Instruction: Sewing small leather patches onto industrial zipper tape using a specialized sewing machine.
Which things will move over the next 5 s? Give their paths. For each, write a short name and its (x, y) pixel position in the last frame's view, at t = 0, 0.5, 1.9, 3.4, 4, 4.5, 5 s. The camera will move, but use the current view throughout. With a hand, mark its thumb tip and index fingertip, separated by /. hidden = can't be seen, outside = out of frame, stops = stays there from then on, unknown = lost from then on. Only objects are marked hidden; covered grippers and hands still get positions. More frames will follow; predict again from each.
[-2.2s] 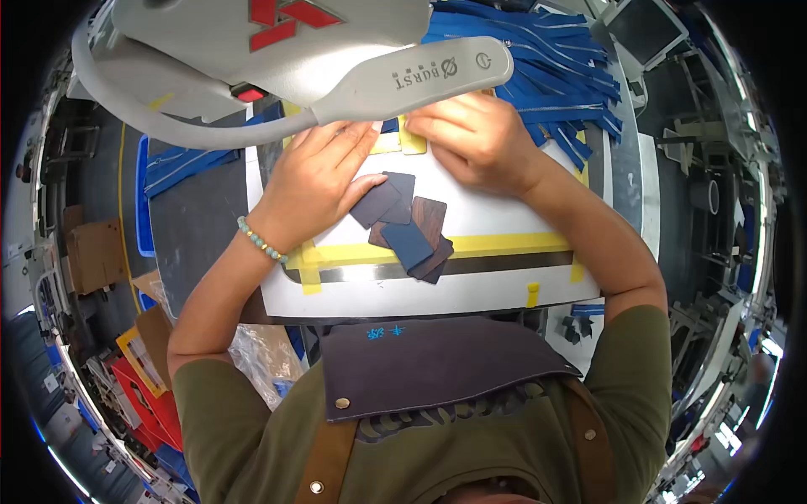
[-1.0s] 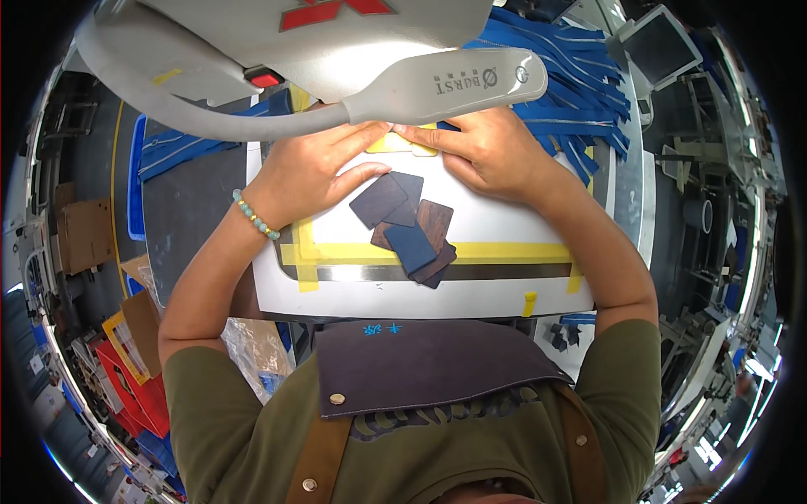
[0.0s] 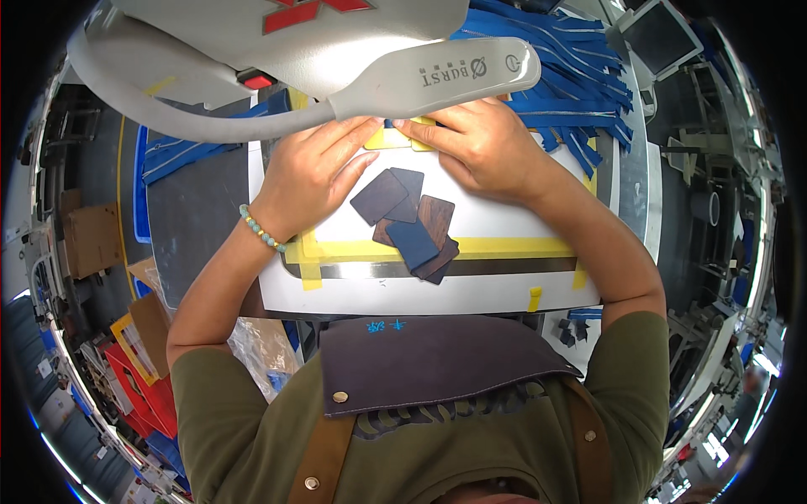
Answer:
left hand: (369, 157)/(376, 123) (371, 165)/(381, 134) (372, 153)/(381, 137) (371, 168)/(378, 145) (374, 157)/(379, 138) (373, 156)/(379, 134) (368, 151)/(373, 129)
right hand: (436, 144)/(408, 127) (436, 144)/(409, 126) (456, 141)/(424, 126) (470, 143)/(453, 133) (471, 148)/(452, 133) (475, 145)/(449, 131) (466, 141)/(447, 126)

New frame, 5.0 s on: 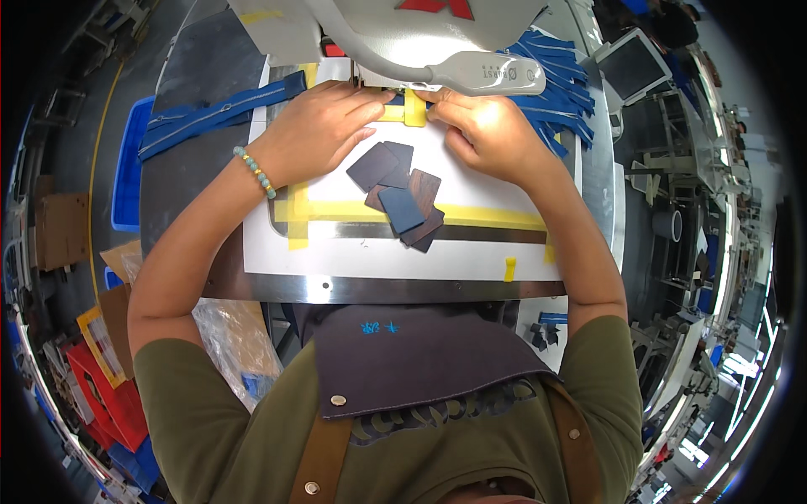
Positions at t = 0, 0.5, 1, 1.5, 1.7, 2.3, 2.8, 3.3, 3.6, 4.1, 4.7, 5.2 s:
blue zipper tape: (537, 112) (537, 112) (534, 114) (475, 167) (490, 165) (474, 136) (411, 185) (170, 135) (143, 133) (178, 127) stops
dark blue leather patch: (395, 100) (395, 100) (395, 100) (402, 129) (386, 140) (379, 117) (357, 148) hidden hidden hidden hidden hidden
blue leather patch with dark underside: (401, 209) (401, 209) (401, 209) (401, 209) (401, 209) (401, 209) (401, 209) (401, 209) (401, 209) (413, 178) (384, 104) (388, 100)
left hand: (369, 133)/(376, 114) (344, 126)/(355, 110) (348, 129)/(364, 98) (375, 150)/(399, 105) (382, 162)/(396, 112) (373, 112)/(389, 141) (388, 164)/(387, 154) (135, 95)/(167, 83) (106, 116)/(98, 119) (303, 137)/(304, 114) (357, 132)/(387, 112) (368, 121)/(383, 112)
right hand: (453, 131)/(438, 117) (452, 126)/(436, 112) (446, 105)/(446, 85) (424, 163)/(446, 162) (429, 146)/(461, 191) (445, 100)/(430, 127) (461, 246)/(418, 206) (472, 254)/(451, 220) (439, 239)/(429, 206) (439, 186)/(432, 169) (434, 146)/(455, 140) (445, 109)/(433, 87)

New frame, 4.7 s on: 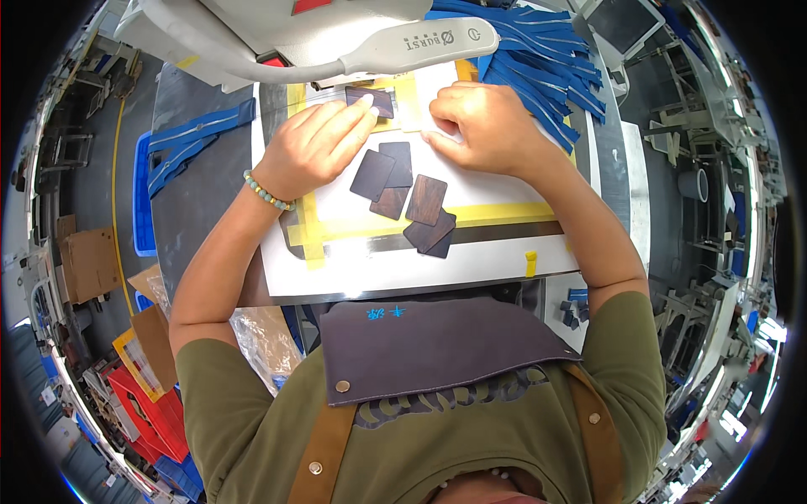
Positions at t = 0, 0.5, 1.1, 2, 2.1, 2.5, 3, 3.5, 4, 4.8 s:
blue zipper tape: hidden hidden hidden hidden hidden hidden hidden (489, 38) (540, 28) (547, 92)
left hand: (348, 135)/(372, 111) (359, 122)/(372, 110) (363, 125)/(374, 115) (362, 128)/(371, 118) (350, 133)/(368, 116) (348, 124)/(364, 104) (354, 116)/(382, 96) (354, 127)/(366, 103) (364, 135)/(374, 119) (365, 135)/(374, 123)
right hand: (430, 135)/(451, 127) (432, 97)/(417, 76) (422, 117)/(410, 106) (418, 124)/(405, 111) (418, 123)/(405, 110) (412, 126)/(388, 107) (408, 125)/(391, 113) (484, 41)/(496, 41) (548, 34)/(550, 24) (598, 76)/(593, 72)

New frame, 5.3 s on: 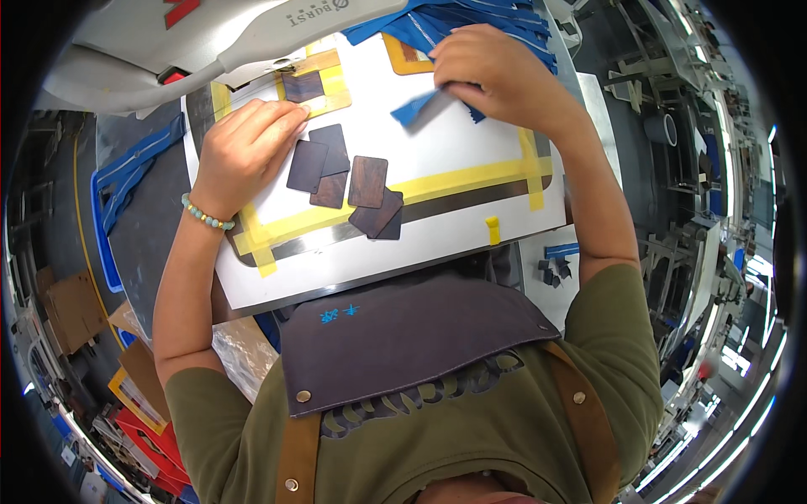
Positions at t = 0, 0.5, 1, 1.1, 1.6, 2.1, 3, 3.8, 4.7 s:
blue zipper tape: (485, 69) outside (421, 44) (428, 50) (435, 52) (424, 53) (429, 57) (433, 60) (452, 59)
blue leather patch with dark underside: (303, 86) (303, 86) hidden hidden hidden hidden hidden hidden (287, 92)
left hand: (297, 129)/(299, 114) (298, 126)/(301, 112) (291, 125)/(288, 117) (296, 126)/(290, 118) (309, 129)/(309, 97) (308, 128)/(305, 101) (306, 128)/(305, 99) (308, 126)/(307, 101) (277, 122)/(275, 106)
right hand: (450, 86)/(438, 79) outside (352, 75)/(317, 56) (346, 83)/(316, 66) (351, 76)/(316, 58) (530, 34)/(472, 9) (365, 95)/(341, 87) (385, 77)/(369, 71) (353, 98)/(323, 85)

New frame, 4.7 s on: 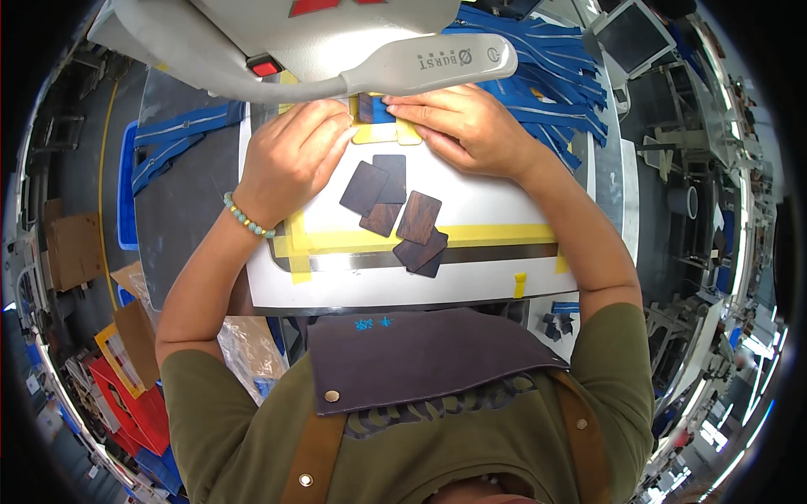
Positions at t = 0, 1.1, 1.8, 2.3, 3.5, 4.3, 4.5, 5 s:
blue leather patch with dark underside: (363, 110) (364, 118) (371, 118) (383, 117) hidden hidden hidden (356, 110)
left hand: (343, 136)/(346, 120) (353, 158)/(359, 119) (353, 165)/(363, 120) (370, 163)/(372, 118) (331, 127)/(350, 110) (347, 127)/(363, 119) (344, 128)/(364, 117) (325, 147)/(345, 113)
right hand: (421, 131)/(396, 111) (418, 145)/(386, 120) (417, 143)/(386, 119) (425, 138)/(400, 125) (417, 132)/(401, 118) (423, 114)/(408, 98) (422, 116)/(409, 101) (397, 148)/(380, 126)

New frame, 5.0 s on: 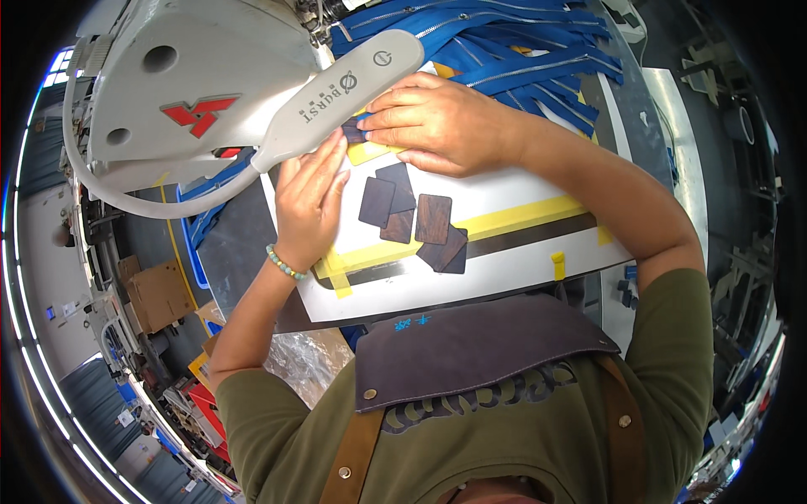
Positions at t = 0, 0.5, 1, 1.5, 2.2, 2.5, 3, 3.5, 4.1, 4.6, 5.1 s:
blue leather patch with dark underside: (352, 132) (370, 121) (378, 127) (373, 135) hidden hidden hidden (382, 123) stops
yellow taped jig flap: (395, 132) (395, 132) (395, 132) (395, 132) (395, 132) (395, 132) (395, 123) (395, 113) (398, 130) stops
left hand: (339, 173)/(343, 139) (359, 171)/(372, 132) (368, 165)/(372, 140) (372, 166)/(366, 142) (372, 164)/(365, 142) (376, 164)/(367, 144) (377, 160)/(368, 133) (377, 168)/(374, 138) (377, 169)/(379, 136) (366, 169)/(374, 140) (362, 167)/(375, 138)
right hand: (402, 156)/(379, 140) (405, 150)/(388, 134) (420, 137)/(395, 129) (417, 143)/(389, 134) (421, 140)/(391, 136) (416, 141)/(388, 135) (414, 146)/(395, 135) (415, 119)/(404, 111) (420, 150)/(402, 136) (421, 145)/(403, 133) (427, 150)/(401, 130)

